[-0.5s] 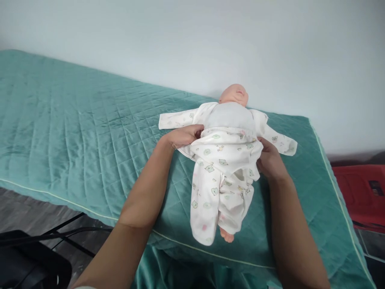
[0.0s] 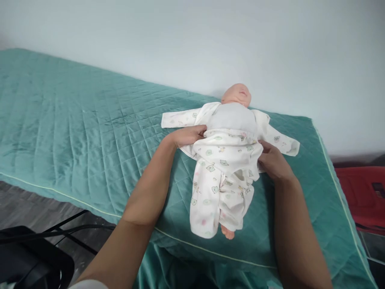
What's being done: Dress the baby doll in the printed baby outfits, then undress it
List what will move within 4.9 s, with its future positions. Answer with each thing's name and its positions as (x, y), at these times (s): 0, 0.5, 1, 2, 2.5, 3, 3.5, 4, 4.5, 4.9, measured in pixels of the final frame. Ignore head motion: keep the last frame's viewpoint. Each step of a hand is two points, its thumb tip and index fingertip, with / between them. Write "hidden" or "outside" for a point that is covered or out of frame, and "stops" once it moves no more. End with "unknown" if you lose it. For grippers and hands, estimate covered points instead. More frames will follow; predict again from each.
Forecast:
right hand: (247, 154)/(250, 147) (242, 152)/(249, 149) (247, 150)/(246, 146) (246, 147)/(244, 143) (261, 138)/(262, 138) (243, 145)/(252, 142) (244, 120)/(252, 128) (253, 118)/(260, 121) (252, 136)/(253, 134) (255, 131)/(255, 132)

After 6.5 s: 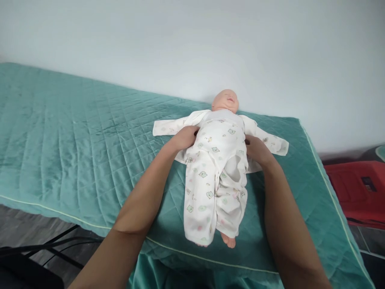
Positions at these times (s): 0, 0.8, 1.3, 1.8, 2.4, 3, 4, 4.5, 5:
baby doll: (222, 129) (221, 129) (222, 129) (223, 125) (222, 125) (223, 125) (224, 125) (224, 121) (225, 125)
left hand: (195, 137)/(202, 138) (199, 136)/(203, 131) (205, 128)/(207, 128) (202, 128)/(209, 126) unknown
right hand: (239, 146)/(237, 146) (237, 142)/(231, 138) (234, 143)/(230, 139) (233, 140)/(231, 138) (234, 138)/(230, 134) (233, 138)/(229, 132) (235, 134)/(231, 135) (237, 132)/(235, 139) (240, 133)/(239, 136)

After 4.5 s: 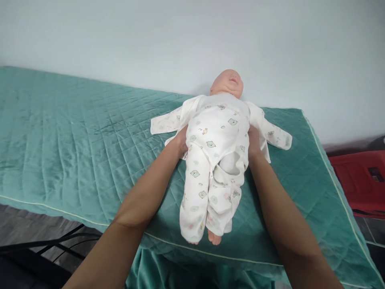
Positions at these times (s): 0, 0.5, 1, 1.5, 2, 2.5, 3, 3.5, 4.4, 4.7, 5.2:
baby doll: (222, 114) (223, 118) (220, 123) stops
right hand: (236, 125)/(235, 132) (239, 125)/(238, 130) (248, 115)/(248, 111) (229, 111)/(233, 118) (235, 110)/(233, 117) (232, 102)/(233, 107) (231, 109)/(234, 113) (235, 111)/(234, 116) (227, 226)/(233, 220) (239, 227)/(237, 231) (233, 220)/(231, 221)

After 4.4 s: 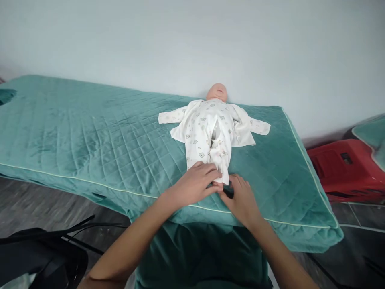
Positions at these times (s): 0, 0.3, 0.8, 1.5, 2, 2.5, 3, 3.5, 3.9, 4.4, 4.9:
white printed baby pants: (208, 143) (208, 145) (208, 144) (213, 148) (210, 145) (209, 144) (209, 145) (209, 148) stops
left hand: (222, 187)/(221, 181) (221, 181)/(219, 183) (220, 183)/(219, 184) (218, 192)/(216, 193) (198, 190)/(200, 183) (185, 189)/(187, 189) (178, 183)/(179, 183) (196, 112)/(199, 110) (207, 102)/(205, 105) (203, 101)/(199, 104) (199, 107)/(207, 105)
right hand: (220, 189)/(224, 184) (227, 182)/(226, 186) (224, 181)/(222, 182) (239, 195)/(237, 198) (214, 191)/(210, 184) (203, 186)/(203, 189) (202, 186)/(201, 185) (226, 116)/(225, 112) (222, 104)/(224, 107) (225, 104)/(225, 108) (227, 109)/(223, 106)

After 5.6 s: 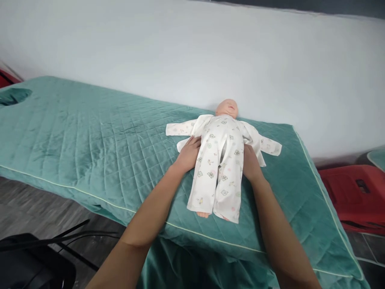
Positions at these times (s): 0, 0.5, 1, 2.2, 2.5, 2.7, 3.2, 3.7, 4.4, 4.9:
white printed baby pants: (219, 165) (221, 166) (220, 163) (220, 166) (217, 180) stops
white printed baby shirt: (251, 137) (251, 137) (251, 137) (251, 137) (251, 137) (251, 137) (250, 139) (250, 143) (221, 138) (222, 142)
left hand: (205, 153)/(208, 150) (210, 163)/(214, 158) (211, 160)/(216, 150) (207, 160)/(204, 162) (206, 161)/(203, 162) (204, 162)/(202, 166) (195, 148)/(194, 154) (183, 139)/(179, 144) (221, 171)/(222, 166) (212, 169)/(213, 168)
right hand: (236, 154)/(233, 148) (231, 164)/(224, 158) (233, 166)/(228, 165) (232, 169)/(227, 169) (234, 172)/(230, 174) (235, 170)/(234, 176) (253, 154)/(250, 152) (258, 154)/(264, 160) (250, 152)/(251, 151) (238, 160)/(234, 157)

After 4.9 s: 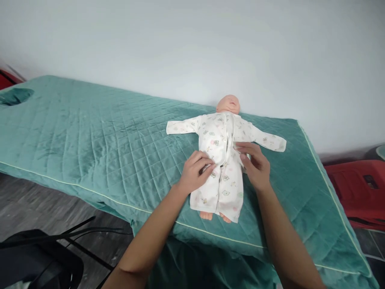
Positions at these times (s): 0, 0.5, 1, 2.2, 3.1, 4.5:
left hand: (214, 165)/(215, 164) (207, 158)/(208, 162) (206, 137)/(210, 136) (227, 113)/(229, 114) (227, 116)/(228, 107) (224, 114)/(229, 115)
right hand: (241, 155)/(237, 152) (234, 159)/(232, 158) (238, 150)/(236, 154) (233, 113)/(229, 112) (229, 120)/(230, 115) (232, 117)/(228, 120)

